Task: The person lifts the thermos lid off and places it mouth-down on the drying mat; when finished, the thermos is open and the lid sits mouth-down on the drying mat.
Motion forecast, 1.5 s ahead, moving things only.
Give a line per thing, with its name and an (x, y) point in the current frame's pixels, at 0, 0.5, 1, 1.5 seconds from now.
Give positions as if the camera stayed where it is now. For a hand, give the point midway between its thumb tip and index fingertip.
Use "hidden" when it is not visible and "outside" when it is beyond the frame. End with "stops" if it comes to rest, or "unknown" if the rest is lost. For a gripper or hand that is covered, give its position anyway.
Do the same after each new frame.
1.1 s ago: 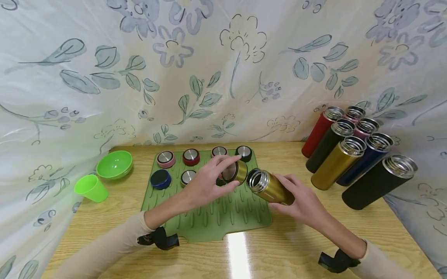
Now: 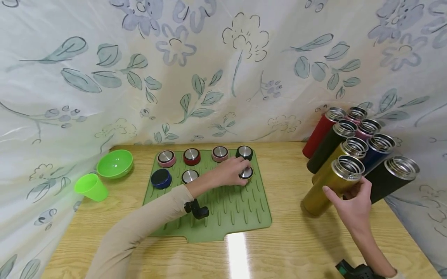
gold thermos body: (332, 187) (346, 187) (349, 185) (350, 184)
right hand: (342, 181) (356, 184) stops

